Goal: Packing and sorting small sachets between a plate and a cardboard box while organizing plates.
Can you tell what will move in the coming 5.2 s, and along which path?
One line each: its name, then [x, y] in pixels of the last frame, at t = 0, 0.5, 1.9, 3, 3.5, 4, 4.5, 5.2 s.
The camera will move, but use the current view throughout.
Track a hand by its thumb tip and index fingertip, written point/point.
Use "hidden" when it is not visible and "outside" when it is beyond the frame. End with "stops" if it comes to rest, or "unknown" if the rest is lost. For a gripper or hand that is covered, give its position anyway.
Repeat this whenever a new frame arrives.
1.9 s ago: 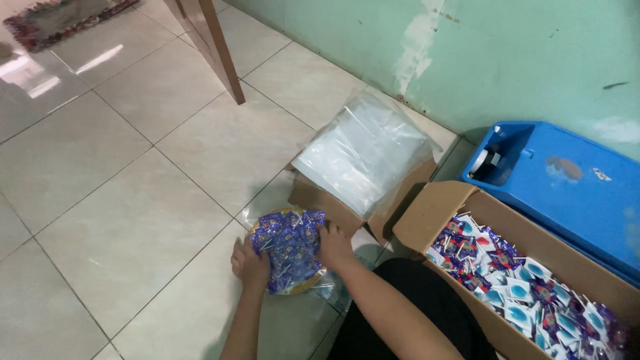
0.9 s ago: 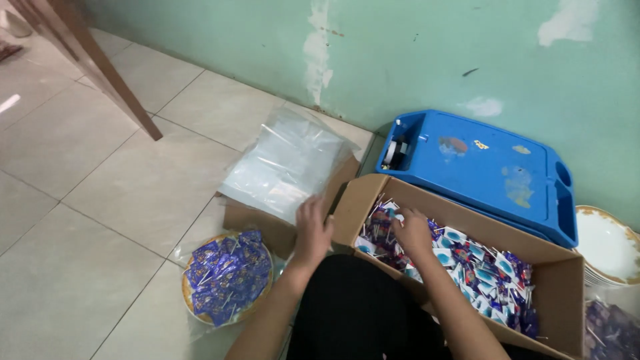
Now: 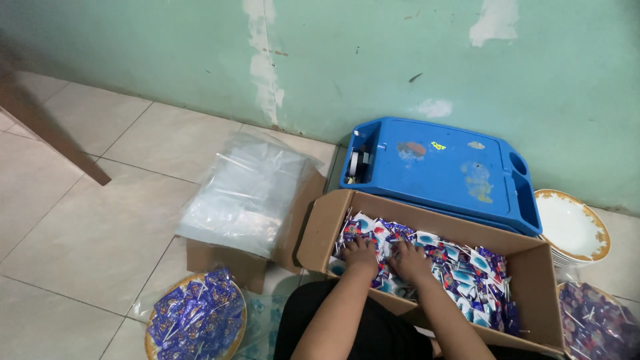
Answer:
white plate with gold rim: [569, 225] [569, 225] [569, 225] [569, 225] [569, 225] [430, 146] [454, 141] [475, 170]
left hand: [370, 254]/[370, 241] [377, 253]/[370, 239] [374, 256]/[369, 243] [341, 225]/[348, 218] [351, 219]/[353, 205] [437, 154]/[408, 157] [458, 144]/[421, 149] [464, 183]/[443, 166]
right hand: [390, 258]/[395, 247] [391, 254]/[397, 244] [380, 266]/[390, 239] [402, 241]/[395, 236] [475, 186]/[474, 183] [467, 166]/[479, 170] [479, 172]/[492, 172] [500, 197]/[517, 195]

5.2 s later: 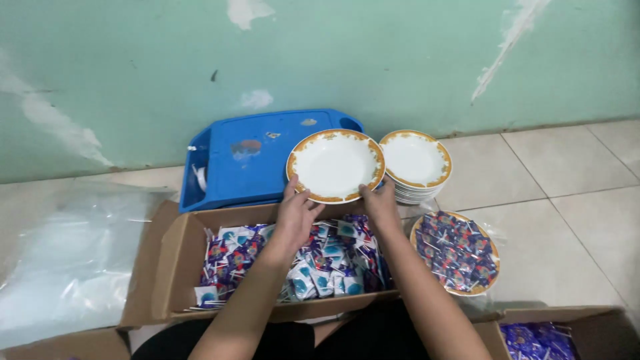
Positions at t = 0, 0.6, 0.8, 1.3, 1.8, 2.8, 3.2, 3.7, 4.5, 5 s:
clear plastic bag: hidden hidden hidden hidden hidden [112, 250] [184, 257] [332, 222] [324, 165] [323, 179]
left hand: [308, 191]/[293, 175] [307, 219]/[297, 198] [313, 254]/[314, 238] [295, 259]/[302, 246] [165, 296]/[154, 282] [152, 301]/[154, 294] [105, 290]/[90, 259] [276, 233]/[265, 215] [276, 202]/[277, 179] [296, 244]/[265, 222]
right hand: [364, 185]/[384, 176] [357, 198]/[370, 192] [367, 246]/[367, 239] [355, 265]/[352, 259] [205, 290]/[203, 285] [189, 285]/[173, 270] [240, 214]/[233, 204] [384, 185]/[383, 187] [382, 176]/[388, 172] [361, 225]/[374, 206]

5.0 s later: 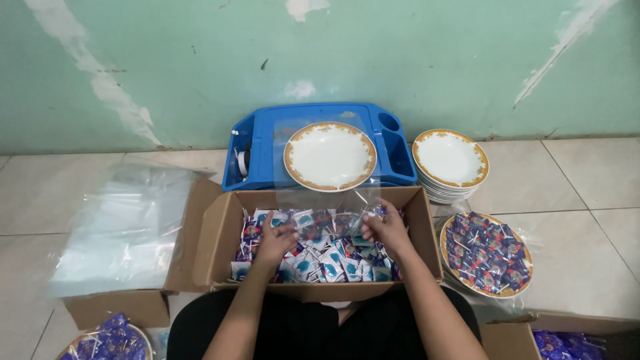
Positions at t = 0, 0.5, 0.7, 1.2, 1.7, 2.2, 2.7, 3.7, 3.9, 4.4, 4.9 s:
clear plastic bag: [327, 172] [327, 176] [325, 175] [321, 175] [324, 180] [322, 180] [320, 182] [322, 166] [323, 144] [319, 56] [322, 80]
left hand: [298, 235]/[268, 213] [289, 226]/[289, 221] [281, 223]/[284, 216] [289, 225]/[282, 222] [306, 234]/[300, 231] [306, 237]/[303, 231] [308, 245]/[309, 233] [279, 207]/[286, 198] [281, 174]/[286, 161] [268, 96]/[270, 85] [290, 124]/[290, 116]
right hand: [364, 218]/[376, 200] [346, 235]/[361, 207] [357, 224]/[358, 213] [371, 218]/[373, 216] [328, 232]/[329, 227] [318, 241]/[319, 234] [333, 229]/[334, 226] [376, 189]/[381, 175] [377, 164]/[377, 147] [386, 79]/[385, 65] [355, 121]/[354, 109]

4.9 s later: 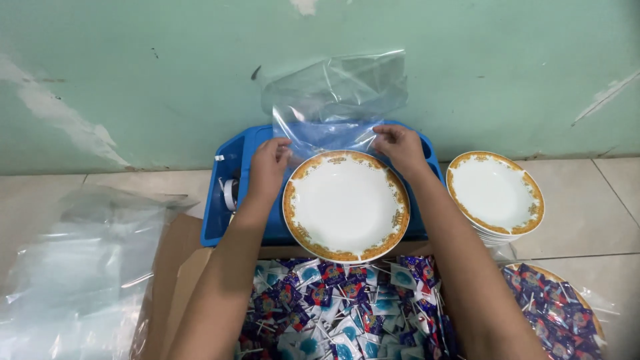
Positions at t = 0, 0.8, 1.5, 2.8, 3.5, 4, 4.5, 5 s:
white plate with gold rim: [346, 206] [346, 206] [344, 209] [346, 234] [335, 230] stops
clear plastic bag: [337, 102] [340, 108] [342, 117] [336, 168] stops
left hand: [289, 153]/[289, 141] [294, 156]/[293, 152] [291, 170]/[291, 169] [279, 233]/[277, 221] [286, 279]/[291, 268] [319, 301]/[324, 294] [326, 317]/[330, 316] [318, 309]/[317, 308]
right hand: [375, 146]/[375, 130] [379, 148]/[381, 144] [381, 180]/[380, 163] [396, 240]/[398, 228] [389, 274]/[377, 262] [350, 296]/[351, 294] [358, 291]/[358, 289] [376, 310]/[374, 305]

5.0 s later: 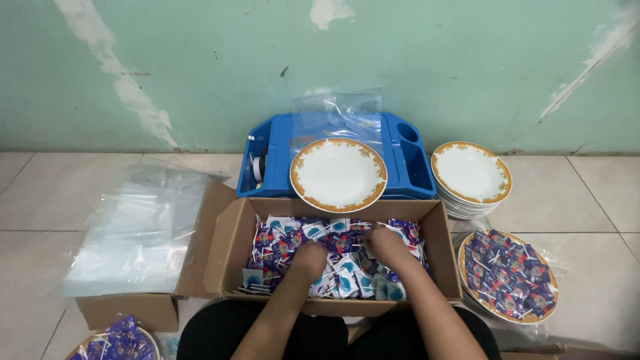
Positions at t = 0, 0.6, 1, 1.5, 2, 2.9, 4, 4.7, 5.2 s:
purple-wrapped lollipop: hidden [351, 186] [340, 163] stops
purple-wrapped lollipop: hidden hidden hidden hidden [363, 233] hidden hidden [354, 203] [351, 167]
left hand: [323, 260]/[322, 260] [303, 252]/[304, 251] [306, 255]/[304, 256] [308, 251]/[307, 254] [335, 239]/[339, 234] [314, 175]/[315, 166] [269, 238]/[270, 241] [284, 243]/[285, 241] [288, 239]/[289, 238]
right hand: [368, 245]/[367, 243] [371, 210]/[377, 201] [350, 182]/[349, 179] [367, 241]/[357, 233] [361, 242]/[362, 240] [367, 242]/[366, 244] [369, 245]/[369, 246] [380, 204]/[377, 201] [368, 180]/[370, 181]

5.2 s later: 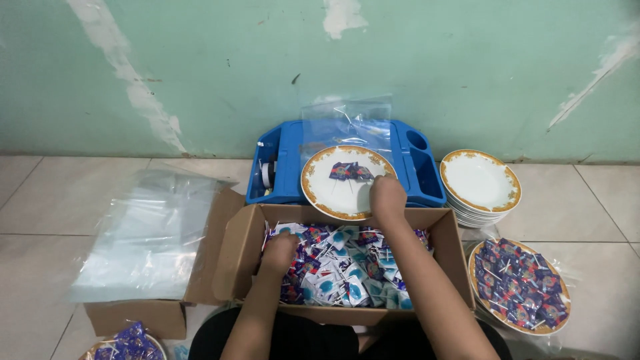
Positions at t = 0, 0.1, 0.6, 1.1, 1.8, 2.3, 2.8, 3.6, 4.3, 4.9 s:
purple-wrapped lollipop: hidden hidden hidden hidden [339, 199] [321, 171] [327, 171] stops
purple-wrapped lollipop: hidden hidden hidden hidden hidden hidden hidden hidden [387, 236] [366, 185]
left hand: [297, 246]/[297, 245] [296, 247]/[296, 247] [299, 247]/[299, 247] [321, 257]/[323, 253] [320, 205]/[322, 204] [309, 182]/[307, 184] [283, 206]/[285, 198] [302, 253]/[303, 247] [302, 274]/[302, 273] [295, 265]/[299, 268]
right hand: [378, 187]/[381, 188] [372, 186]/[377, 187] [410, 237]/[411, 235] [378, 246]/[381, 249] [382, 244]/[381, 246] [382, 246]/[381, 247] [387, 246]/[386, 249] [388, 254]/[385, 252] [405, 241]/[403, 237] [388, 191]/[389, 191]

